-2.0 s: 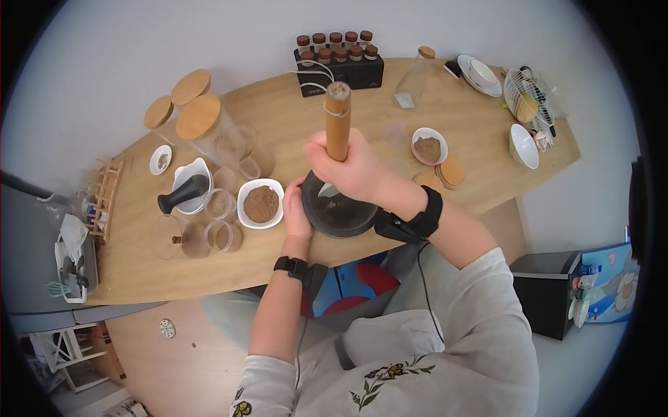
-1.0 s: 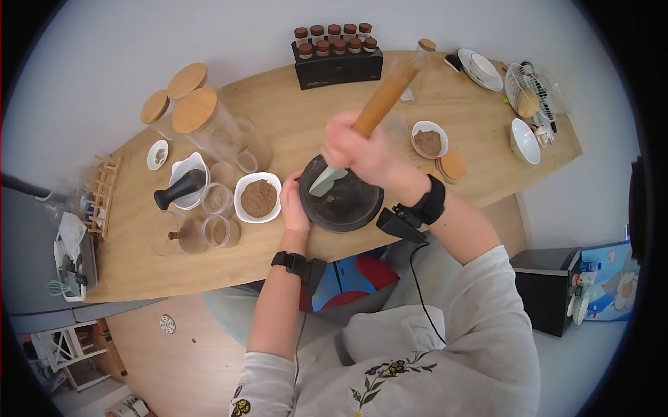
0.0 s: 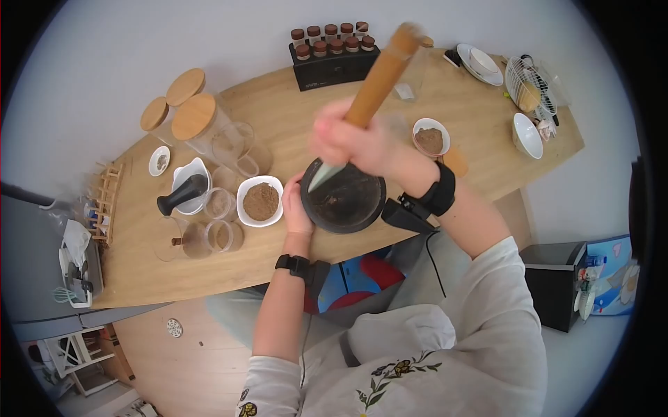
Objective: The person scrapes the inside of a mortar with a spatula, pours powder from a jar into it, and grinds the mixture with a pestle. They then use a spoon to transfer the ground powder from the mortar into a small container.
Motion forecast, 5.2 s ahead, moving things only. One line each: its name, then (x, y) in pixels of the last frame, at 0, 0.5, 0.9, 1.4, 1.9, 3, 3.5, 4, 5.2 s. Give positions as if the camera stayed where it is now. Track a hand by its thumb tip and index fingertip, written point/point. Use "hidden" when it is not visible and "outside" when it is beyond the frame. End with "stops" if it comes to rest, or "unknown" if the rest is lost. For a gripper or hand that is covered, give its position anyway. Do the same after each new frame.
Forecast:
mint-green silicone spatula with wooden handle: (355, 121) (341, 142) (360, 130) (324, 132) (350, 126) (363, 144) (337, 151) (366, 133) (333, 147)
right hand: (320, 121)/(331, 139) (303, 151)/(335, 167) (314, 133)/(344, 155) (288, 130)/(314, 149) (310, 122)/(334, 143) (325, 138)/(351, 159) (296, 161)/(317, 170) (320, 128)/(352, 154) (302, 139)/(325, 157)

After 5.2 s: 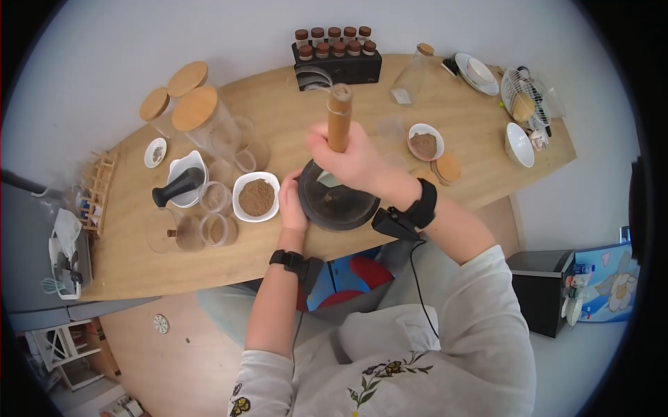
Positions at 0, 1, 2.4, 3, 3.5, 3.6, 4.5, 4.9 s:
mint-green silicone spatula with wooden handle: (337, 145) (316, 150) (352, 117) (345, 119) (347, 126) (340, 134) (355, 114) (334, 129)
right hand: (308, 136)/(329, 154) (285, 145)/(311, 163) (324, 100)/(335, 125) (315, 117)/(324, 109) (315, 125)/(319, 119) (314, 131)/(321, 127) (328, 103)/(341, 106) (313, 119)/(327, 116)

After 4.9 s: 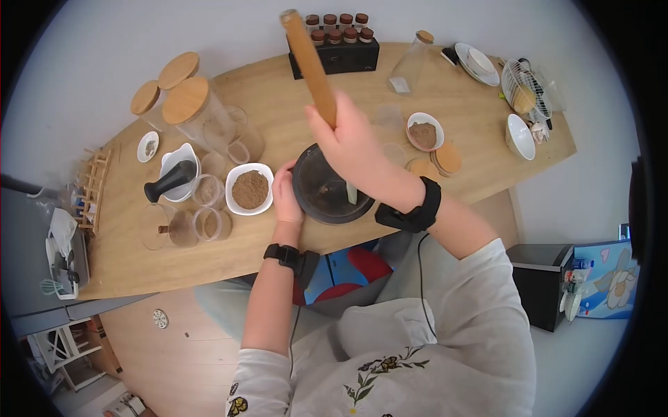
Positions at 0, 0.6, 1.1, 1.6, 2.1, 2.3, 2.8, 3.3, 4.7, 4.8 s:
mint-green silicone spatula with wooden handle: (328, 117) (331, 108) (338, 90) (311, 144) (406, 116) (378, 122) (389, 173) (385, 133) (394, 183) (394, 199)
left hand: (287, 172)/(300, 162) (287, 172)/(300, 162) (286, 171)/(300, 162) (288, 171)/(298, 161) (288, 174)/(299, 163) (284, 174)/(299, 163) (297, 172)/(300, 161) (303, 172)/(301, 161) (289, 171)/(301, 161) (288, 170)/(301, 161)
right hand: (306, 107)/(321, 104) (306, 102)/(320, 104) (316, 76)/(324, 83) (289, 147)/(298, 132) (421, 69)/(408, 83) (408, 71)/(396, 84) (431, 174)/(412, 163) (409, 96)/(393, 105) (432, 160)/(423, 167) (435, 183)/(422, 193)

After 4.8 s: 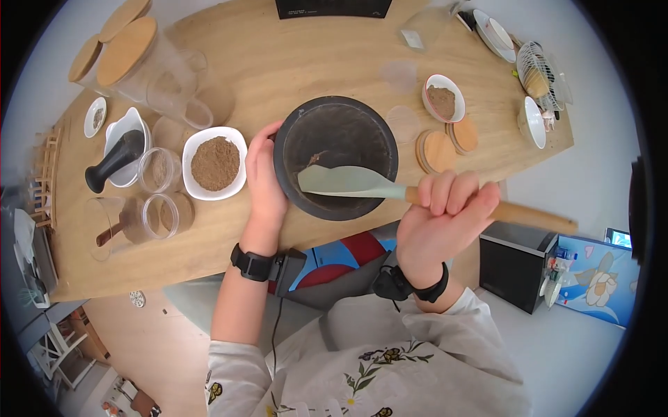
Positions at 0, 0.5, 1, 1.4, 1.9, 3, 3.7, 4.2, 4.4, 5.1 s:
mint-green silicone spatula with wooden handle: (433, 199) (448, 175) (479, 143) (471, 103) (490, 132) (446, 254) (454, 153) (455, 234) (459, 192) (446, 125)
right hand: (496, 190)/(474, 197) (509, 165)/(488, 169) (532, 108)/(514, 119) (513, 72)/(494, 68) (582, 74)/(556, 122) (468, 255)/(421, 240) (511, 103)/(492, 118) (490, 229)/(450, 232) (505, 163)/(466, 193) (517, 77)/(499, 100)

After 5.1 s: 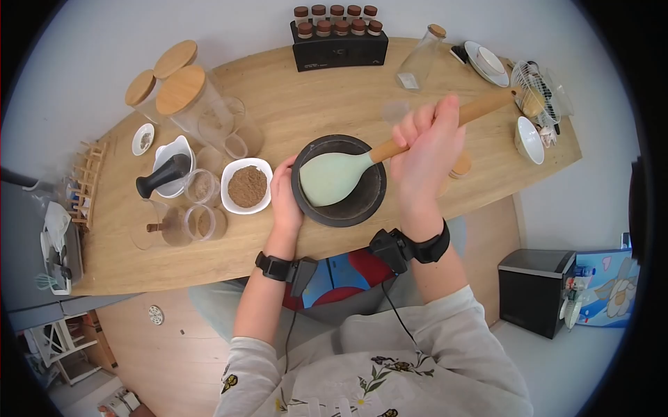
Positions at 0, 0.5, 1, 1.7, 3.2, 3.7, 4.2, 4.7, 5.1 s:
mint-green silicone spatula with wooden handle: (401, 143) (396, 153) (387, 147) (436, 145) (372, 116) (294, 99) (346, 140) (309, 96) (334, 90)
right hand: (450, 95)/(439, 117) (428, 113)/(418, 119) (378, 120)/(376, 121) (470, 105)/(451, 120) (351, 94)/(363, 97) (270, 82)/(286, 75) (312, 148)/(315, 123) (287, 88)/(296, 74) (315, 75)/(324, 67)

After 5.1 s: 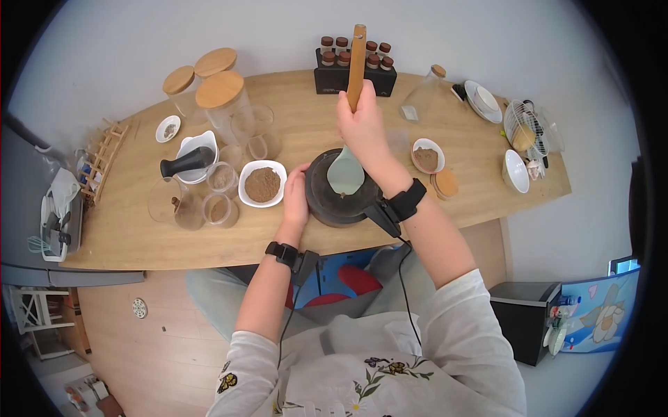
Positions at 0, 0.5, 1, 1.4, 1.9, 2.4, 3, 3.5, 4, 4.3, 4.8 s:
mint-green silicone spatula with wooden handle: (352, 111) (376, 121) (386, 134) (393, 143) (396, 155) (397, 164) (400, 176) (400, 190) (395, 194) (397, 185) (346, 186)
right hand: (340, 97)/(346, 92) (374, 96)/(379, 98) (390, 106)/(394, 108) (405, 120)/(408, 119) (416, 131)/(417, 136) (420, 147)/(417, 149) (422, 161)/(417, 164) (426, 182)/(421, 182) (426, 191)/(416, 192) (429, 186)/(420, 186) (353, 193)/(359, 179)

